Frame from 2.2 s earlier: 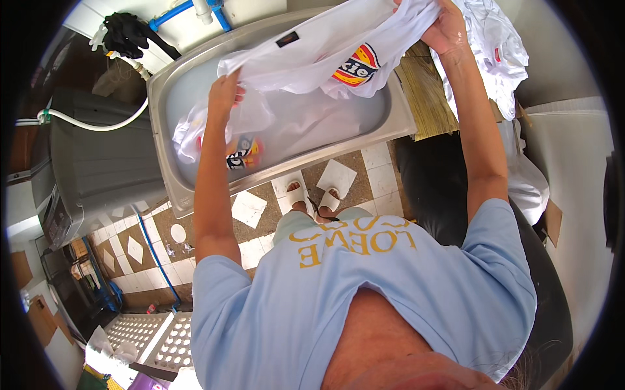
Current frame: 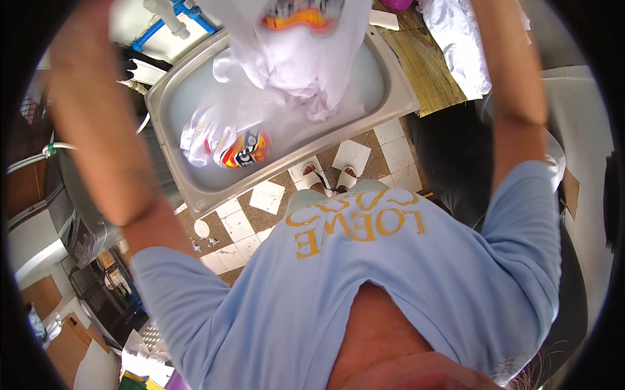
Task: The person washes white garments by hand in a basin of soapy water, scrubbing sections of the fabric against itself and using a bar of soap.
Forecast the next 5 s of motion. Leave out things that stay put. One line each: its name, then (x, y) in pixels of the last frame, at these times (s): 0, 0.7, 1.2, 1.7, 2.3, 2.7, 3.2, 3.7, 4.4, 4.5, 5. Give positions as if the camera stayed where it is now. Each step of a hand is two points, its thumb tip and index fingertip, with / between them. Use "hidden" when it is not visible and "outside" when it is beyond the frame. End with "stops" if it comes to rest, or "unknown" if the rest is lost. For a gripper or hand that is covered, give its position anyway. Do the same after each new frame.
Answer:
white T-shirt with colourful logo: (293, 44) (296, 107) (286, 82) (287, 88) (285, 93) (282, 70) (285, 54) (281, 57) (274, 53) (256, 55) (282, 63)
left hand: outside (281, 61)/(271, 51) (299, 41)/(290, 46) (262, 38)/(256, 48) (261, 57)/(253, 57) (287, 100)/(263, 80) (266, 68)/(261, 51) (286, 38)/(280, 40) (315, 49)/(310, 44) (297, 46)/(292, 43) (258, 61)/(252, 58)
right hand: outside (292, 65)/(294, 52) (298, 34)/(283, 39) (295, 30)/(290, 34) (299, 70)/(308, 55) (301, 41)/(296, 41) (304, 35)/(301, 38) (292, 35)/(280, 38) (303, 32)/(284, 35) (295, 35)/(277, 38) (295, 50)/(298, 55)

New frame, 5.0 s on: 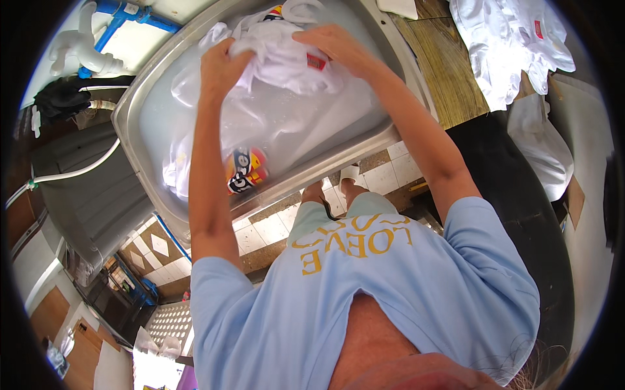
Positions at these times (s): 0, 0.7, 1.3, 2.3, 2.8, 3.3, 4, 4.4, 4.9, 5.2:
white T-shirt with colourful logo: (281, 54) (287, 61) (294, 59) (302, 81) (257, 34) (279, 26) (256, 22) outside (273, 36) (258, 52)
left hand: (250, 51)/(244, 46) (252, 48)/(237, 37) (255, 36)/(239, 38) (269, 44)/(258, 30) (249, 28)/(191, 5) (266, 20)/outside (278, 50)/(214, 13) outside (246, 81)/(223, 52) (204, 56)/(225, 40)
right hand: (299, 39)/(302, 43) outside/(311, 1) (311, 21)/(319, 19) (292, 31)/(289, 19) outside unknown

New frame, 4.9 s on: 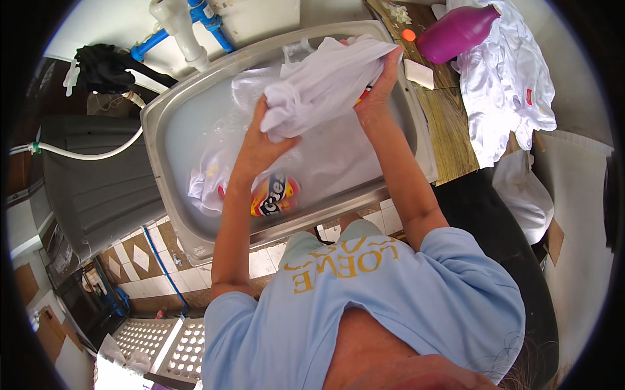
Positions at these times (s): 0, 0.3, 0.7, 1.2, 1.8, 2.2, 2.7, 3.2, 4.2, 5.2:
white T-shirt with colourful logo: (327, 86) (314, 97) (318, 108) (326, 107) (340, 114) (322, 107) (336, 109) (451, 236) (324, 151) hidden
left hand: (297, 119)/(278, 86) (265, 85)/(279, 75) (289, 82)/(286, 80) (320, 98)/(313, 84) (343, 137)/(347, 126) (358, 153)/(359, 153) (363, 145)/(372, 141) (449, 238)/(453, 230) (313, 148)/(297, 156) (240, 164)/(244, 158)
right hand: (408, 50)/(358, 38) (396, 64)/(332, 51) (377, 77)/(331, 67) (326, 65)/(308, 75) (328, 64)/(300, 78) (296, 110)/(307, 107) (302, 116)/(308, 109) (475, 220)/(453, 201) (381, 230)/(376, 229) (311, 96)/(317, 84)

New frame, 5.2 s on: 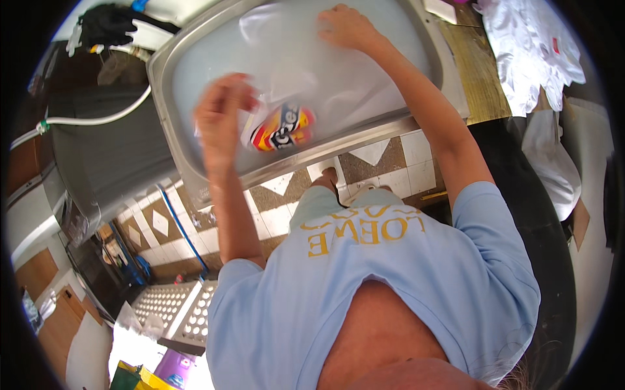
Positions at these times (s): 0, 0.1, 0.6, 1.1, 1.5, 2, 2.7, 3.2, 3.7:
white T-shirt with colourful logo: (279, 125) (279, 125) (272, 127) (279, 131) (298, 95) (319, 63) (331, 78) (324, 75) (317, 74)
left hand: (241, 87)/(246, 82) (168, 99)/(172, 93) (207, 124)/(205, 123) (252, 139)/(242, 137) (264, 89)/(260, 89) (290, 25)/(285, 37) (326, 16)/(321, 21) (316, 9)/(312, 18) (288, 12)/(294, 29)
right hand: (323, 32)/(329, 22) (317, 33)/(328, 24) (267, 72)/(264, 69) (266, 104)/(255, 104) (303, 42)/(302, 36) (334, 13)/(336, 18) (329, 10)/(319, 19) (324, 12)/(312, 22) (316, 9)/(317, 20)

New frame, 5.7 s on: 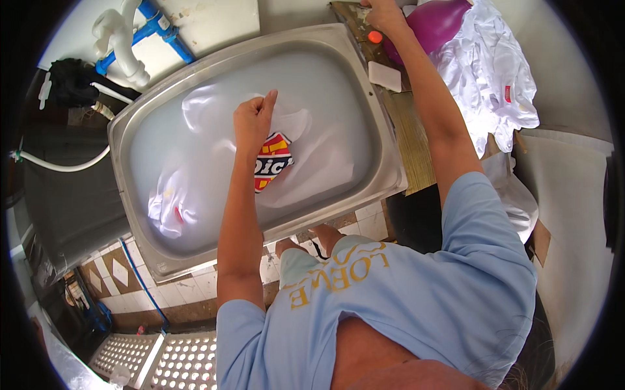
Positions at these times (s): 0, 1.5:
white T-shirt with colourful logo: (275, 159) (259, 154)
left hand: (273, 91)/(261, 117) (198, 90)/(215, 115)
right hand: (361, 8)/(362, 6) (299, 94)/(303, 96)

